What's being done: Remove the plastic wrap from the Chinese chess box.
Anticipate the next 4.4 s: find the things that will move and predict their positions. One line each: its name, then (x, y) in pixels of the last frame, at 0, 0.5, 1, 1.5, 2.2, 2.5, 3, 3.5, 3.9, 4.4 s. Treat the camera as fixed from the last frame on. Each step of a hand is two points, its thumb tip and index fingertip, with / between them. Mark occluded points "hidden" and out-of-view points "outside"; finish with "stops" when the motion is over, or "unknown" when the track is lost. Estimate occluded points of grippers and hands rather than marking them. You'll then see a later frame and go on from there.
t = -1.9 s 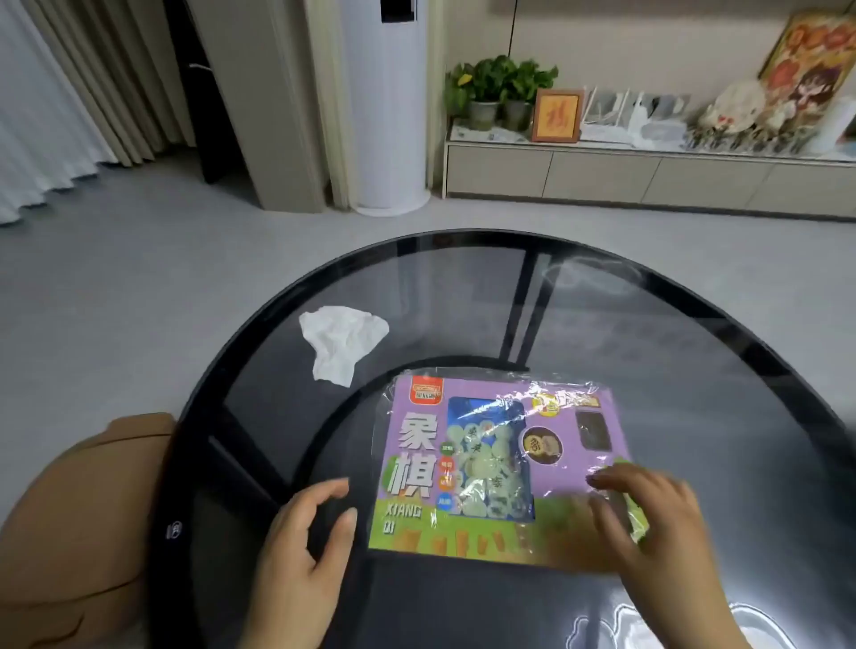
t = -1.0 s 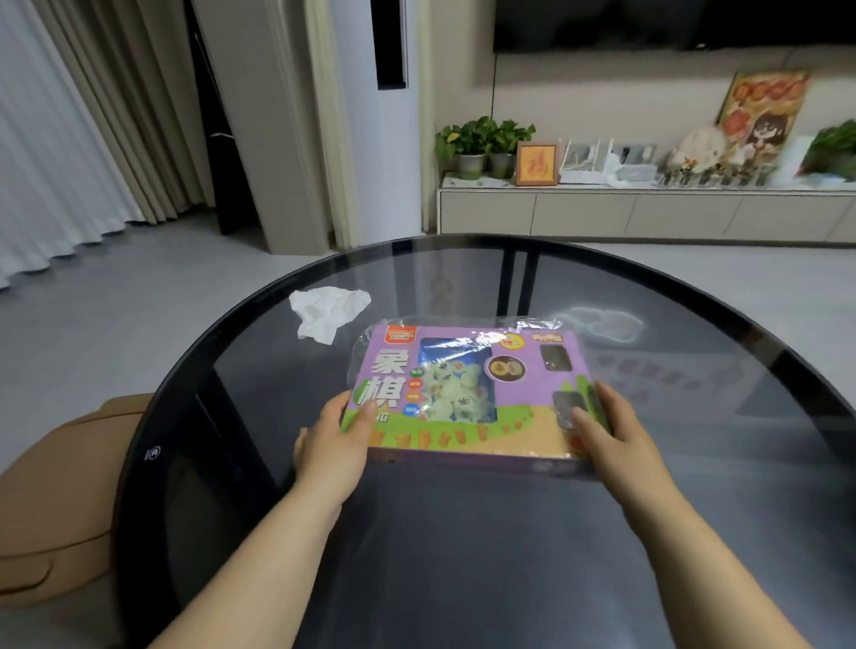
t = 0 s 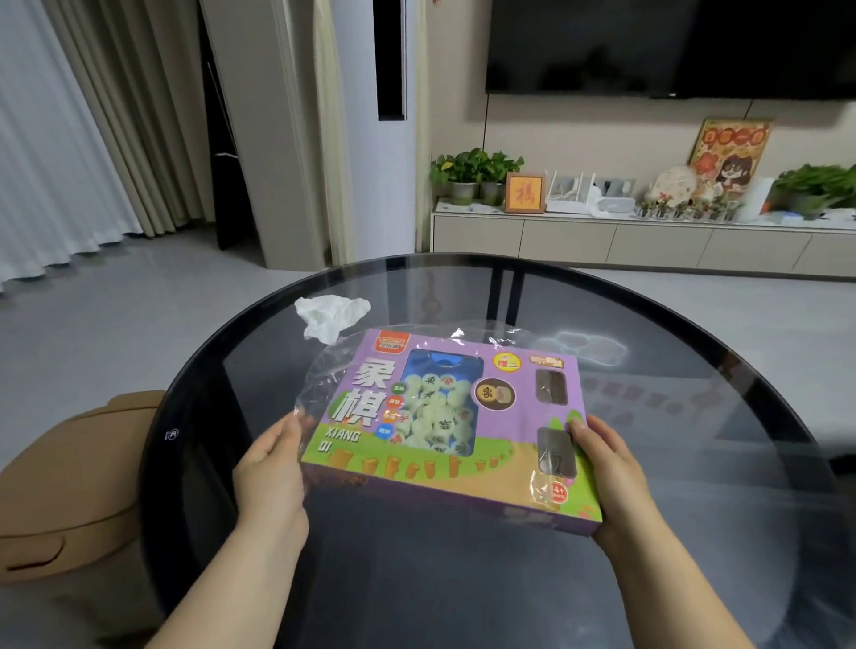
purple Chinese chess box: (457, 418) (533, 393) (634, 364) (577, 380) (493, 407) (443, 413) (414, 416) (397, 414) (386, 408) (376, 396)
clear plastic wrap: (428, 408) (352, 407) (364, 361) (456, 305) (459, 313) stops
blue case of chess pieces: (436, 404) (506, 370) (615, 335) (559, 358) (474, 387) (418, 394) (384, 396) (368, 392) (360, 389) (356, 396)
triangular metal wire puzzle: (556, 454) (602, 440) (693, 418) (662, 423) (573, 442) hidden hidden hidden hidden hidden
looped metal wire puzzle: (551, 388) (622, 384) (728, 387) (673, 368) (584, 383) (532, 406) hidden hidden hidden hidden
left hand: (295, 413)/(304, 403) (240, 415)/(221, 399) (267, 381)/(233, 333) (428, 329)/(432, 306) (483, 497)/(469, 418) (493, 574)/(490, 473) (419, 509)/(417, 457) (385, 499)/(394, 441) (366, 485)/(366, 419) (361, 470)/(337, 384)
right hand: (561, 420)/(564, 408) (621, 413)/(626, 411) (720, 402)/(715, 404) (678, 399)/(681, 395) (585, 410)/(586, 406) (511, 432)/(542, 421) (502, 467)/(501, 431) (465, 459)/(468, 427) (462, 441)/(451, 408) (451, 410)/(441, 368)

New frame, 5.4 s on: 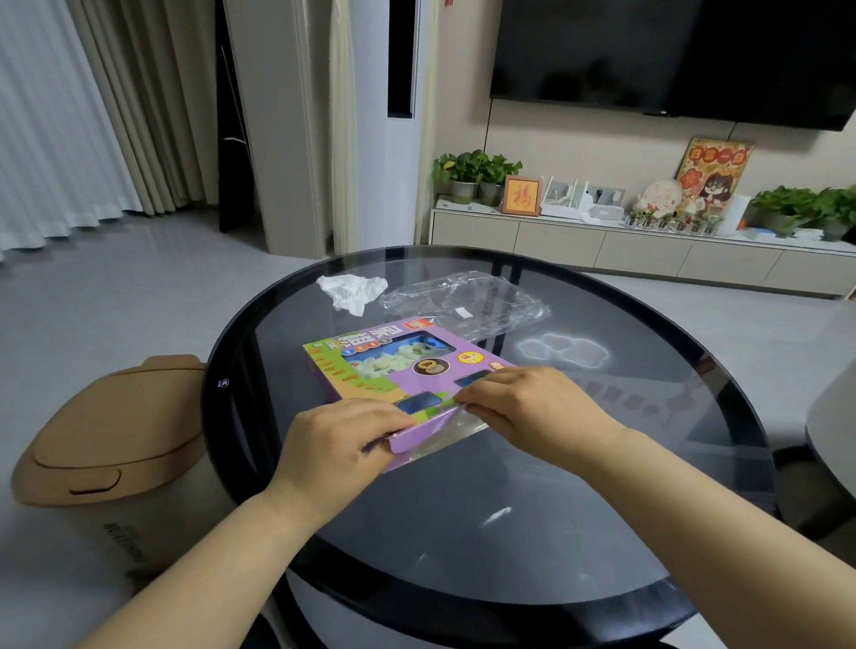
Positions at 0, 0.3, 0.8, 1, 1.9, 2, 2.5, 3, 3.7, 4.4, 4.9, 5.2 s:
purple Chinese chess box: (408, 372) (406, 382) (409, 389) (416, 387) (419, 374) (420, 372) (421, 374) (437, 381) (446, 389) (457, 395) (490, 417) (489, 417)
clear plastic tray: hidden hidden hidden hidden (474, 420) (473, 419) (467, 434) (525, 464) (574, 466) (597, 457) (653, 463) (652, 463)
blue case of chess pieces: (395, 355) (395, 363) (399, 371) (402, 369) (406, 355) (405, 355) (410, 358) (433, 370) (568, 441) (589, 435) (523, 413) (517, 411)
triangular metal wire puzzle: hidden hidden hidden hidden hidden hidden hidden (508, 472) (637, 502) (652, 487) stops
looped metal wire puzzle: hidden hidden hidden hidden hidden hidden hidden (549, 432) (600, 430) (644, 427) (636, 425) (633, 425)
left hand: (391, 426)/(411, 421) (394, 440)/(409, 410) (419, 443)/(421, 419) (431, 432)/(425, 436) (430, 399)/(429, 396) (435, 404)/(431, 399) (432, 413)/(432, 404) (468, 468)/(470, 441) (471, 457)/(469, 450) (375, 368)/(366, 381) (409, 387)/(404, 397) (442, 394)/(401, 359)
right hand: (466, 403)/(459, 410) (498, 411)/(479, 409) (516, 418)/(522, 377) (520, 451)/(513, 441) (481, 408)/(481, 429) (481, 408)/(486, 428) (496, 425)/(501, 428) (560, 438)/(563, 459) (652, 465)/(653, 437) (646, 420)/(656, 416) (650, 421)/(643, 411) (653, 424)/(641, 413)

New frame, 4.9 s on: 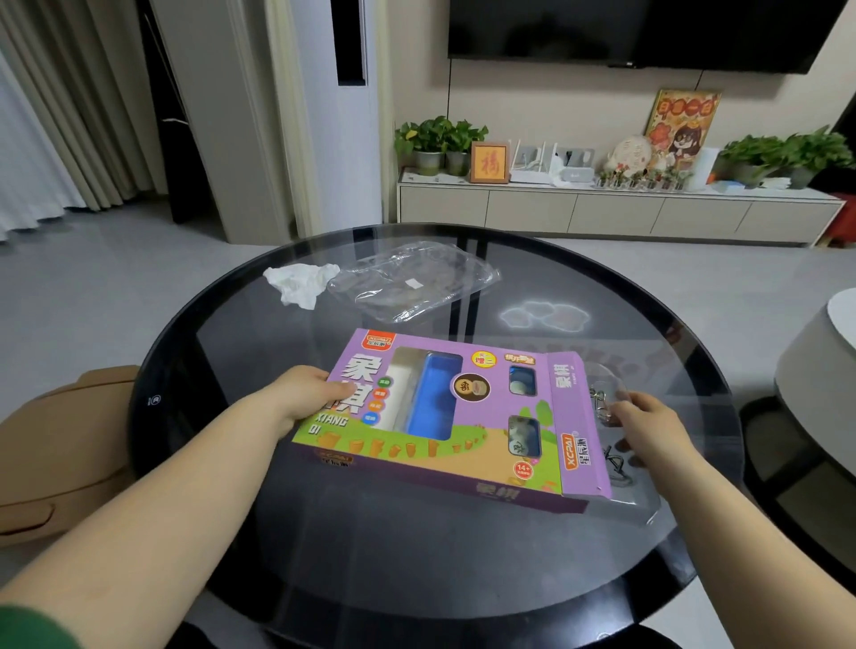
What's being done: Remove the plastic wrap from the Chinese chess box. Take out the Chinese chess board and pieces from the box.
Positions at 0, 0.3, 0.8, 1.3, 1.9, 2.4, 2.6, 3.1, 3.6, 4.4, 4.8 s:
purple Chinese chess box: (448, 412) (449, 411) (372, 402) (288, 381) (379, 271) (559, 284) (550, 295) stops
clear plastic tray: (618, 448) (616, 449) (547, 440) (545, 432) (516, 422) (508, 410) (508, 410) (508, 410) (473, 427) (459, 442) (458, 445)
blue case of chess pieces: (481, 405) (475, 404) (527, 424) (511, 414) (489, 412) (480, 402) (480, 402) (480, 402) (444, 411) (442, 414) (448, 419)
triangular metal wire puzzle: (618, 467) (616, 468) (625, 468) (625, 464) (603, 459) (582, 439) (582, 439) (582, 439) (551, 460) (529, 507) (507, 523)
looped metal wire puzzle: (602, 405) (599, 406) (604, 404) (608, 406) (582, 397) (559, 378) (559, 378) (559, 378) (540, 397) (556, 454) (549, 471)
left hand: (357, 388)/(352, 399) (394, 392)/(351, 356) (310, 383)/(271, 346) (219, 368)/(160, 326) (326, 278)/(288, 275) (510, 272)/(468, 256) (506, 283)/(462, 263) (498, 301)/(479, 288) (393, 421)/(363, 378) (359, 381)/(367, 354) (401, 383)/(368, 348)
right hand: (615, 402)/(609, 390) (618, 404)/(606, 392) (630, 408)/(619, 395) (624, 408)/(627, 402) (581, 396)/(604, 374) (568, 378)/(581, 348) (567, 377)/(579, 348) (562, 378)/(576, 356) (537, 406)/(574, 375) (515, 379)/(505, 361) (475, 366)/(489, 386)

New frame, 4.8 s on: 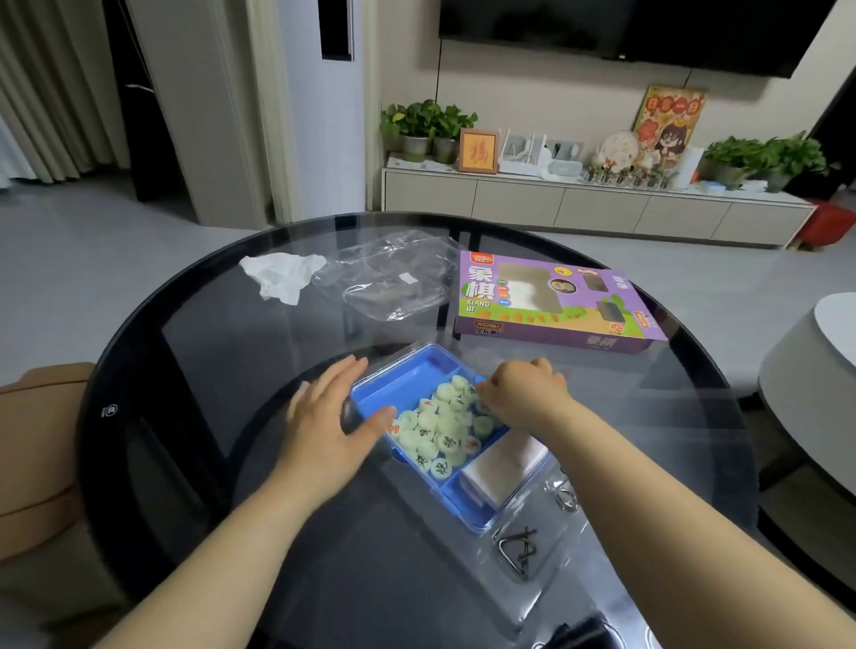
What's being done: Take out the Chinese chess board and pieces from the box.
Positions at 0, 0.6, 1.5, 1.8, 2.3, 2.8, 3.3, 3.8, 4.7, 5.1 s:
clear plastic tray: (468, 468) (465, 470) (531, 467) (544, 496) (544, 496) (521, 446) (516, 431) (516, 414) stops
blue case of chess pieces: (449, 431) (456, 418) (539, 375) (496, 368) (286, 443) stops
white instruction leaflet: hidden hidden hidden hidden (519, 429) (515, 412) (516, 408) (505, 402) (461, 291) (390, 299)
triangular metal wire puzzle: (516, 550) (516, 546) (552, 515) (564, 522) (556, 513) (549, 505) (542, 497) stops
looped metal wire puzzle: (562, 492) (563, 484) (604, 463) (617, 473) (617, 473) (600, 462) (599, 456) (609, 463) stops
left hand: (402, 396)/(363, 352) (429, 474)/(364, 351) (463, 405)/(417, 337) (453, 364)/(409, 314) (248, 434)/(218, 385) (249, 429)/(248, 416) (281, 402)/(259, 357) (472, 411)/(459, 364) (411, 380)/(403, 329) (343, 369)/(325, 326)
right hand: (480, 374)/(493, 395) (473, 366)/(488, 384) (573, 350)/(570, 336) (539, 344)/(529, 329) (459, 536)/(454, 461) (463, 451)/(444, 403) (585, 419)/(577, 393) (504, 399)/(484, 361) (476, 280)/(482, 275) (410, 294)/(425, 284)

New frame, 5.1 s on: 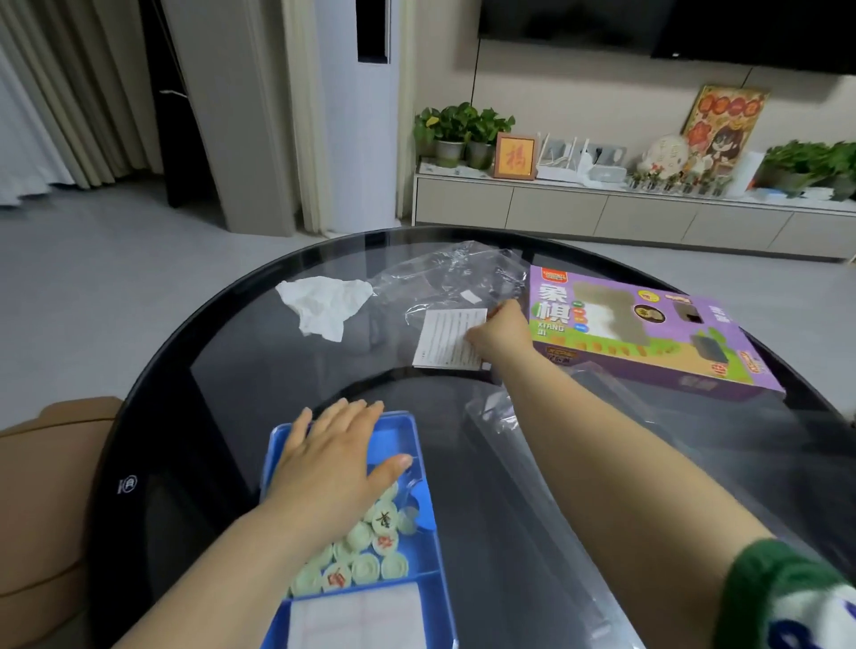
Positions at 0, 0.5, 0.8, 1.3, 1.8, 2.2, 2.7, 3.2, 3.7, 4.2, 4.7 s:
clear plastic tray: (562, 515) (562, 515) (562, 515) (640, 521) (661, 540) (661, 540) (661, 540) (655, 546) (648, 545) (642, 538) (654, 543)
triangular metal wire puzzle: outside outside outside outside (751, 491) (709, 429) (719, 444) stops
looped metal wire puzzle: (763, 589) (763, 589) (763, 589) (763, 589) (763, 589) (763, 589) (763, 589) (756, 595) (757, 588) (753, 583) (819, 540)
left hand: (405, 438)/(381, 379) (435, 444)/(421, 383) (610, 541)/(588, 455) (617, 564)/(588, 484) (646, 587)/(571, 474) (662, 624)/(575, 483) (669, 634)/(571, 489) outside/(567, 503) outside/(564, 506) outside/(563, 509) outside/(575, 493)
right hand: (471, 332)/(488, 318) (555, 357)/(544, 344) outside outside (730, 471)/(756, 491) (714, 420)/(707, 425) (759, 496)/(744, 494) (742, 592)/(761, 560) (755, 561)/(796, 570) (736, 560)/(745, 544) (779, 524)/(807, 545)

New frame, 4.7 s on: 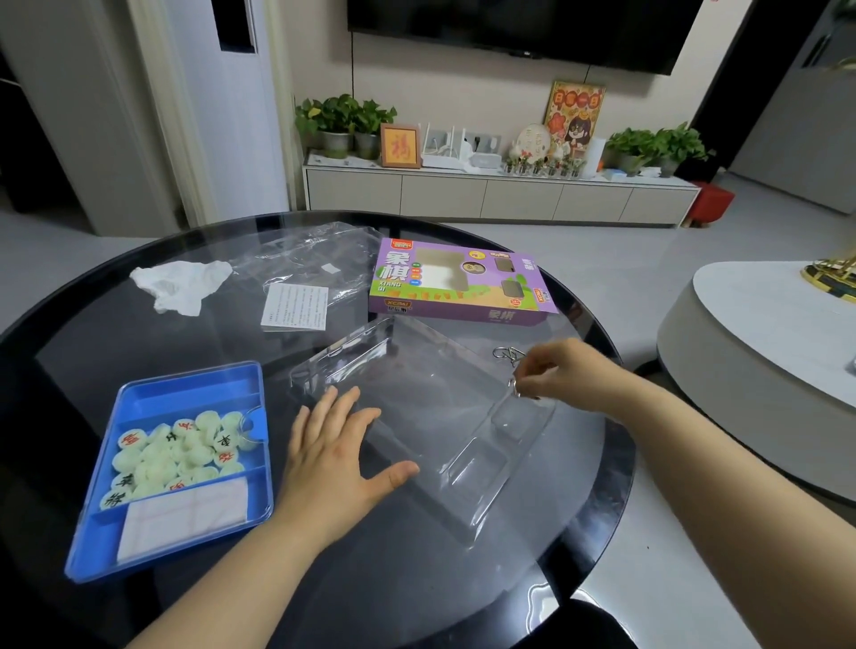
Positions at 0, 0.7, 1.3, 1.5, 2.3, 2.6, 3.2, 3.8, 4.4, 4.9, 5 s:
clear plastic tray: (421, 411) (441, 330) (453, 265) stops
blue case of chess pieces: (178, 460) (178, 460) (178, 460) (178, 460) (178, 460) (185, 456) (221, 423) (240, 413) (273, 426) stops
looped metal wire puzzle: (519, 387) (539, 395) (513, 399) (507, 387) stops
left hand: (413, 477)/(382, 395) (385, 358)/(381, 349) (437, 279)/(436, 253) (437, 297)/(434, 262) (210, 438)/(205, 388) (159, 511)/(108, 459) (168, 457)/(128, 410) (189, 446)/(153, 405) (217, 440)/(200, 402) (342, 499)/(310, 419) (333, 509)/(318, 457)
right hand: (509, 387)/(517, 393) (532, 391)/(544, 402) (498, 388)/(503, 391) (496, 383)/(498, 379) (507, 370)/(506, 352) (389, 398)/(386, 381) (274, 401)/(281, 428) (298, 396)/(299, 407) (342, 410)/(342, 431) (347, 419)/(344, 440) (348, 419)/(345, 439)

